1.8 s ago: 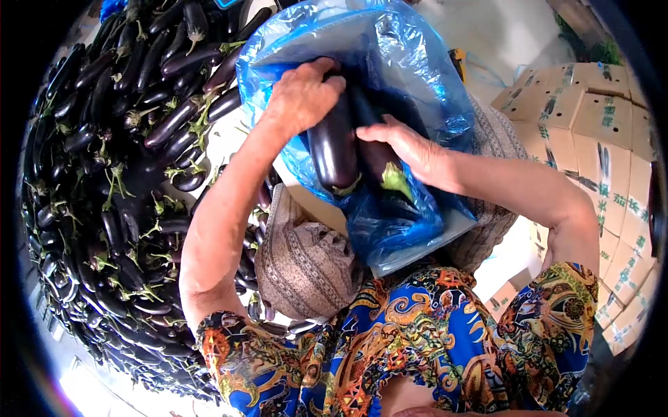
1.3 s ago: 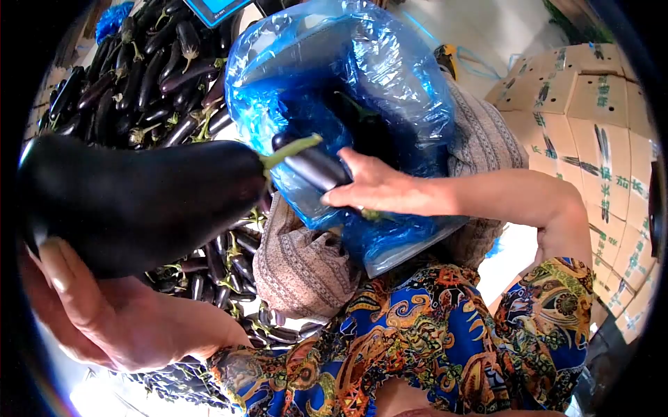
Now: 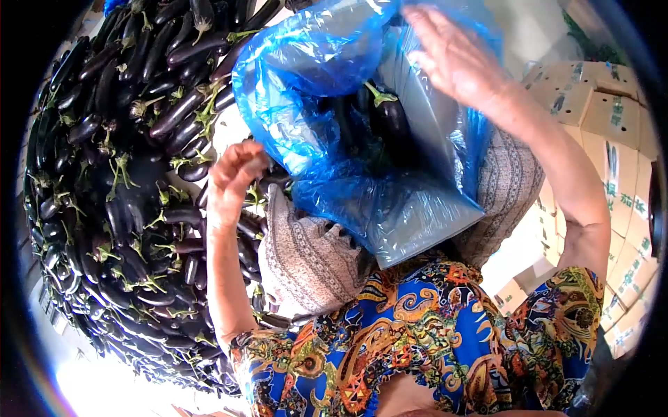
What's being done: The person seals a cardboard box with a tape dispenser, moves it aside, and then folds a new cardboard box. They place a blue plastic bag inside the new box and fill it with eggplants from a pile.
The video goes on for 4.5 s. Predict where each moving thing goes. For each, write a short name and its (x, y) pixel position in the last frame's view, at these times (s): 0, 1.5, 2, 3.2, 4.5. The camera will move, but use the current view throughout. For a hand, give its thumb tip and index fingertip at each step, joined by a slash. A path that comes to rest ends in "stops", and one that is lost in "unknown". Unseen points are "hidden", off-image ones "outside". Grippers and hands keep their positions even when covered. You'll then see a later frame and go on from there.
cardboard box: (376, 146) (381, 149) (381, 149) (378, 162) (367, 122)
blue plastic bag: (360, 130) (369, 108) (365, 112) (365, 132) (359, 109)
glossy eggplant with green stem: hidden (406, 143) (408, 141) (377, 126) (381, 83)
left hand: (259, 160)/(261, 149) (378, 129)/(378, 120) (400, 129)/(397, 124) (390, 105)/(395, 90) (245, 39)/(229, 24)
right hand: (418, 53)/(408, 10) (418, 155)/(413, 155) (410, 149)/(400, 138) (369, 106)/(374, 101) outside

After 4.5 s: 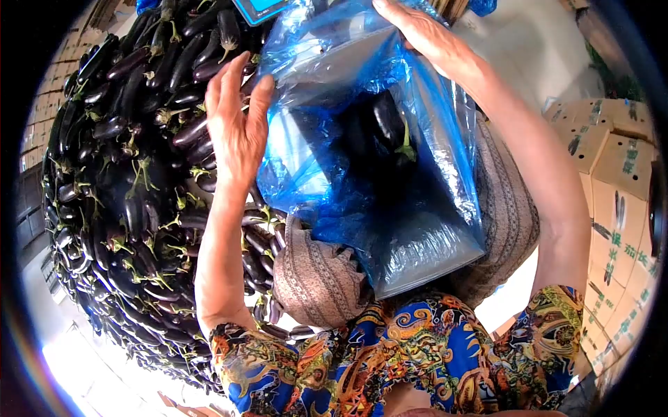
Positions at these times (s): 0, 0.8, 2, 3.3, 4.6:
cardboard box: (376, 162) (386, 169) (393, 170) (386, 175) (390, 177)
blue plastic bag: (371, 146) (385, 157) (386, 163) (379, 168) (385, 163)
glossy eggplant with green stem: (388, 121) (388, 121) (397, 135) (380, 143) (380, 143)
left hand: (268, 78)/(253, 59) (257, 76)/(261, 72) (410, 170)/(395, 143) (367, 221)/(358, 209) (363, 220)/(357, 212)
right hand: (376, 8)/outside (424, 51)/(414, 46) (417, 129)/(444, 69) (403, 158)/(401, 150) (363, 190)/(350, 177)

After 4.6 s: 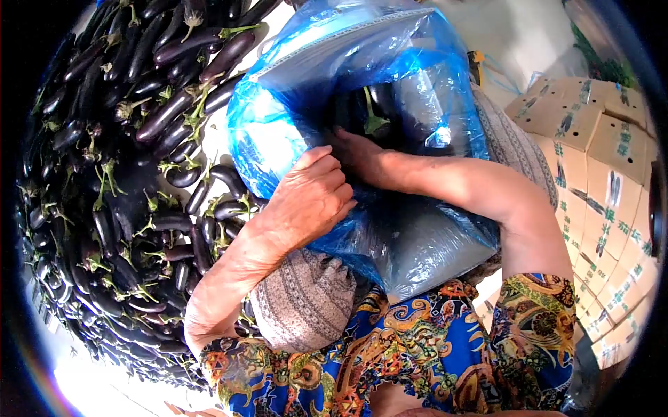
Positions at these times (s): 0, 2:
cardboard box: (371, 156) (382, 144)
left hand: (348, 206)/(340, 198) (148, 158)/(103, 150)
right hand: (342, 172)/(327, 158) (368, 172)/(355, 165)

